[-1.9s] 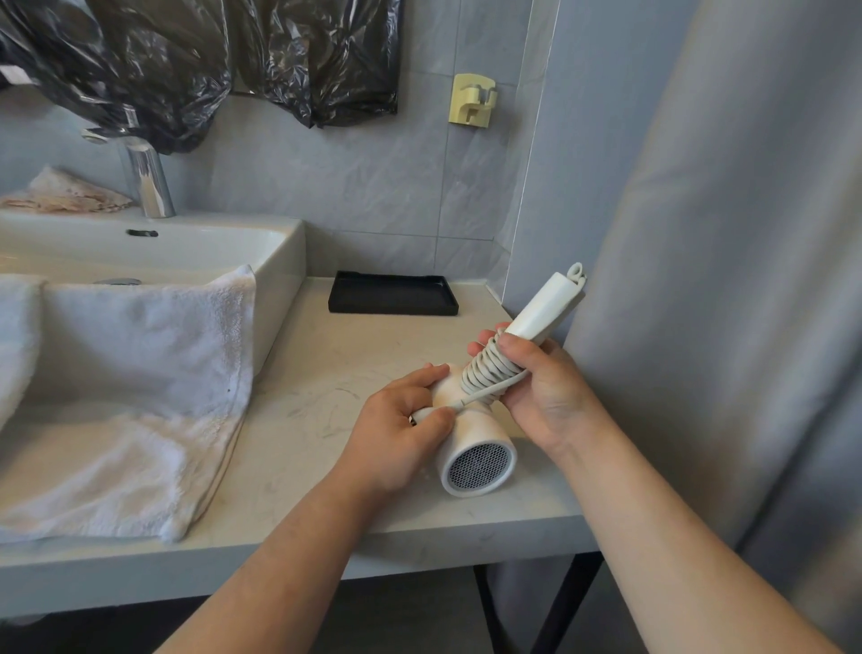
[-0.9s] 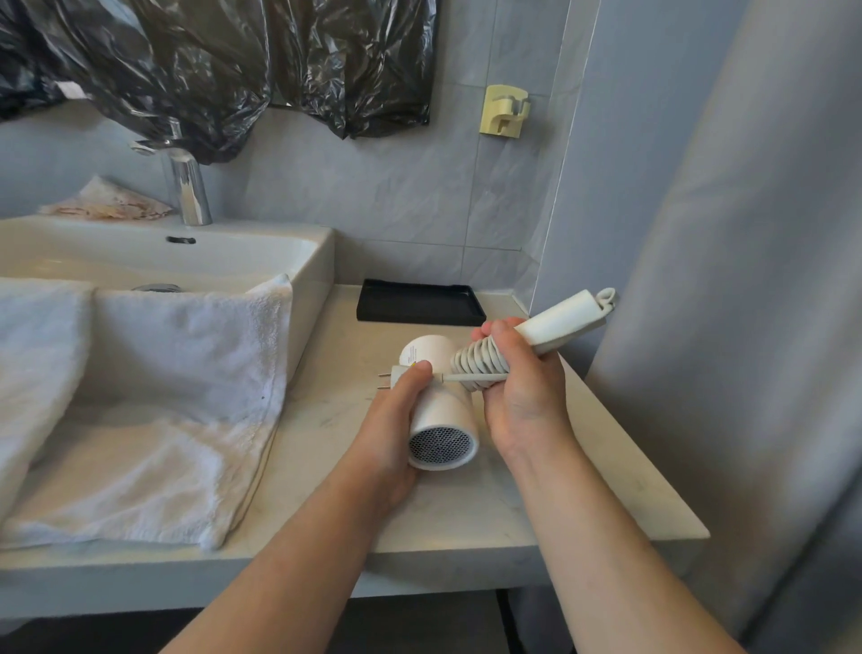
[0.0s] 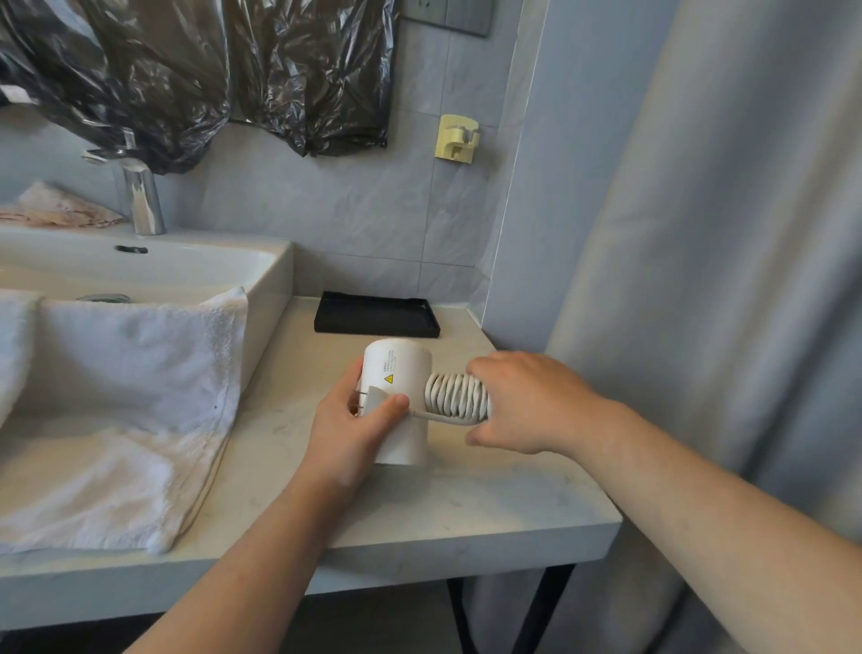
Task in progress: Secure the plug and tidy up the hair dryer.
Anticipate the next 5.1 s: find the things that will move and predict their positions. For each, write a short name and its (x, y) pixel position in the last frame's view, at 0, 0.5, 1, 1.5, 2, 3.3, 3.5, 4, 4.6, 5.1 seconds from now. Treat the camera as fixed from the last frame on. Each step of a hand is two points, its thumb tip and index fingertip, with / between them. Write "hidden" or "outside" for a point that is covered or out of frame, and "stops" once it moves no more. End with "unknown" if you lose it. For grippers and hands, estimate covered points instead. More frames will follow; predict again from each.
white hair dryer with wrapped cord: (444, 395) (455, 408) (456, 410) (428, 389) (427, 373) (374, 282) (368, 291) (370, 291) (367, 259) (263, 173)
left hand: (404, 398)/(393, 356) (414, 408)/(404, 357) (414, 407)/(421, 397) (393, 387)/(368, 384) (408, 367)/(379, 377) (358, 264)/(347, 269) (354, 273)/(344, 276) (351, 268)/(340, 271) (346, 241)/(341, 245) (220, 131)/(211, 153)
right hand: (466, 439)/(476, 390) (488, 455)/(480, 430) (473, 451)/(470, 426) (517, 394)/(512, 378) (500, 363)/(501, 371) (426, 291)/(429, 293) (420, 301)/(422, 304) (421, 303)/(422, 306) (429, 272)/(426, 270) (364, 206)/(361, 201)

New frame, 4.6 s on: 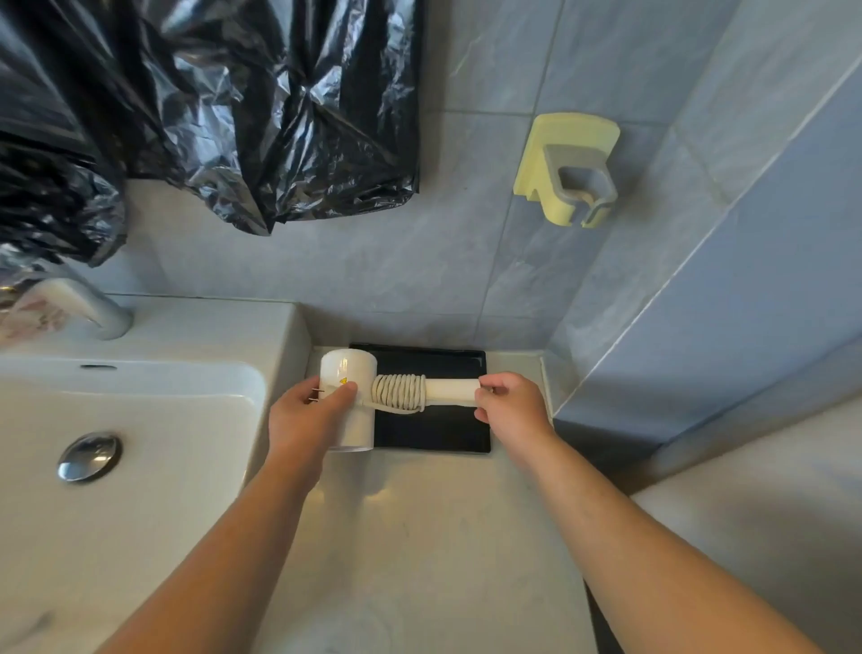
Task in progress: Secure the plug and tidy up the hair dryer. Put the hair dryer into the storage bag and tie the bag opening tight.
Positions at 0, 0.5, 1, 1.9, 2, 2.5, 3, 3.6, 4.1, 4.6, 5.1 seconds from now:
white hair dryer with wrapped cord: (388, 391) outside outside outside outside outside outside outside outside outside outside
left hand: (354, 381)/(348, 384) outside outside outside outside outside outside outside outside outside outside
right hand: (481, 393)/(479, 377) (336, 571)/(331, 551) outside outside outside outside outside outside outside outside outside

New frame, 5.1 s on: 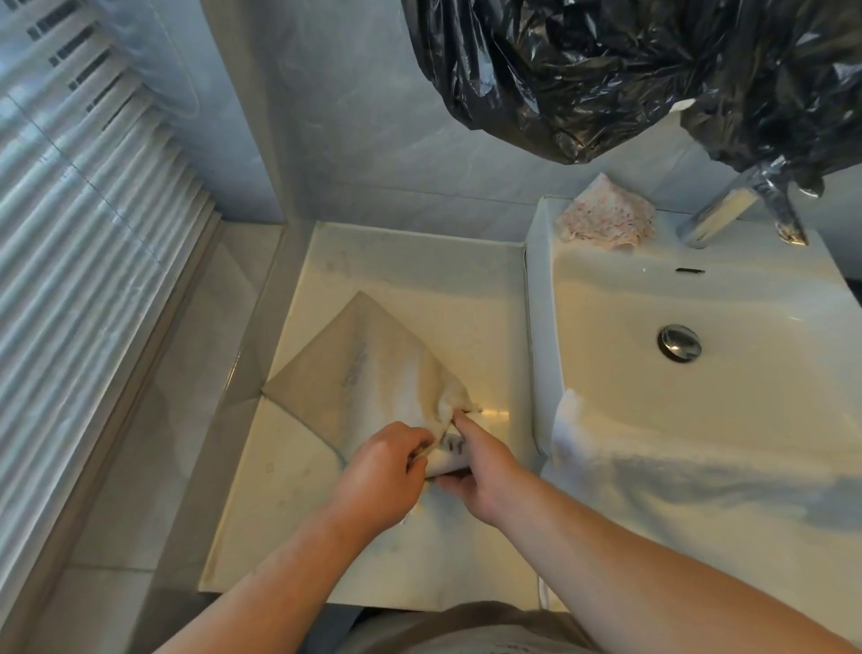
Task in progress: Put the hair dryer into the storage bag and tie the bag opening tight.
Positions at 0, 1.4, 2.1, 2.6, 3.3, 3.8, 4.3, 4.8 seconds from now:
beige drawstring storage bag: (369, 383) (395, 395) (398, 394) (405, 401) (406, 408) (415, 408) (419, 418) (420, 415)
left hand: (421, 452)/(434, 433) (382, 464)/(381, 479) (400, 449)/(397, 472) (416, 460)/(413, 481) (408, 440)/(414, 447) (393, 439)/(394, 449) (350, 491)/(344, 524) (312, 487)/(308, 498)
right hand: (445, 412)/(438, 428) (457, 485)/(471, 481) (441, 449)/(453, 462) (447, 460)/(460, 476) (443, 432)/(450, 451) (447, 437)/(452, 446) (491, 497)/(486, 518) (537, 516)/(540, 541)

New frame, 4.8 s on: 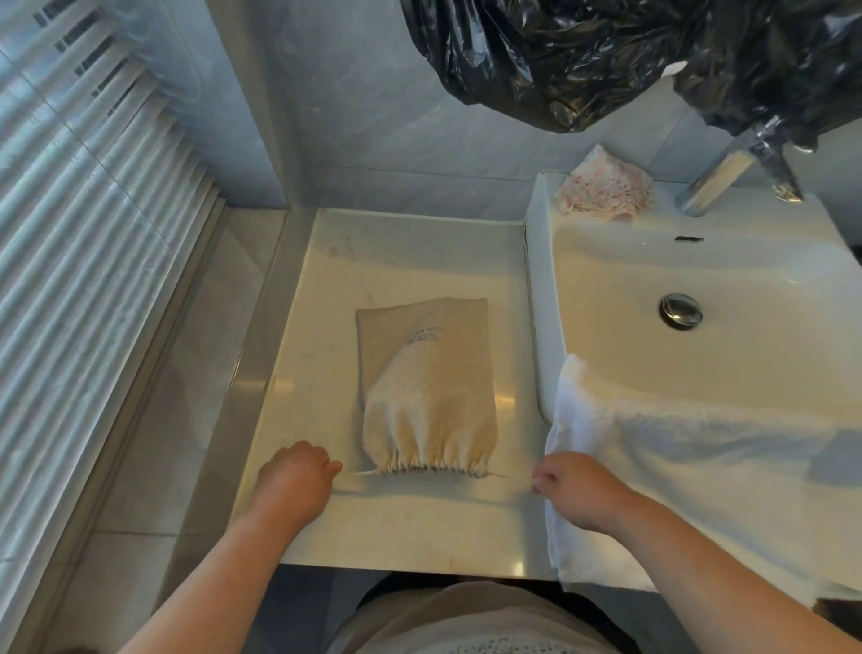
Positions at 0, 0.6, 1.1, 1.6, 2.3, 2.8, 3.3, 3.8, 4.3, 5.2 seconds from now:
beige drawstring storage bag: (427, 387) (427, 387) (434, 389) (431, 386) (426, 382) (433, 422) (436, 422) (516, 429) (817, 632) outside
left hand: (325, 458)/(322, 470) (378, 467)/(380, 497) (383, 502)/(381, 528) (397, 460)/(399, 490) (400, 395)/(393, 365) (395, 398)/(375, 379) (391, 390)/(399, 386) (455, 358)/(471, 342) (778, 468)/(765, 469) outside
right hand: (544, 478)/(548, 502) (505, 465)/(501, 490) (516, 483)/(514, 499) (475, 470)/(476, 495) (520, 455)/(518, 461) (513, 442)/(500, 452) (491, 443)/(485, 444) (613, 495)/(585, 480) outside outside

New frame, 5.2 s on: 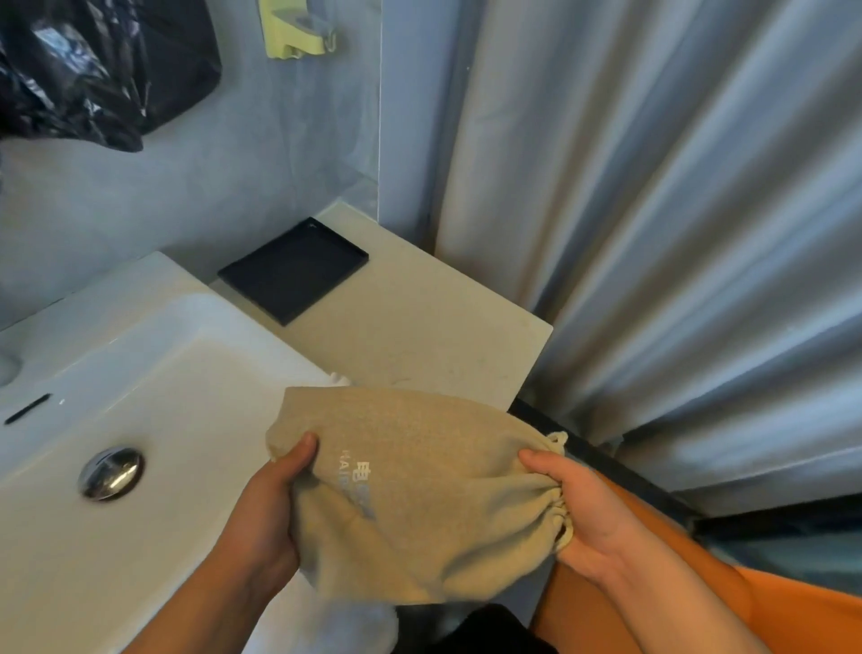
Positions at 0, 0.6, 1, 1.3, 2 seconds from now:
beige drawstring storage bag: (418, 492) (464, 338) (474, 282) (428, 256) (311, 248)
left hand: (321, 433)/(346, 435) (389, 325)/(403, 327) (405, 287)/(410, 289) (363, 264)/(372, 266) (249, 245)/(264, 253)
right hand: (513, 452)/(496, 456) (503, 289)/(490, 301) (504, 216)/(484, 234) (462, 201)/(445, 213) (351, 224)/(334, 218)

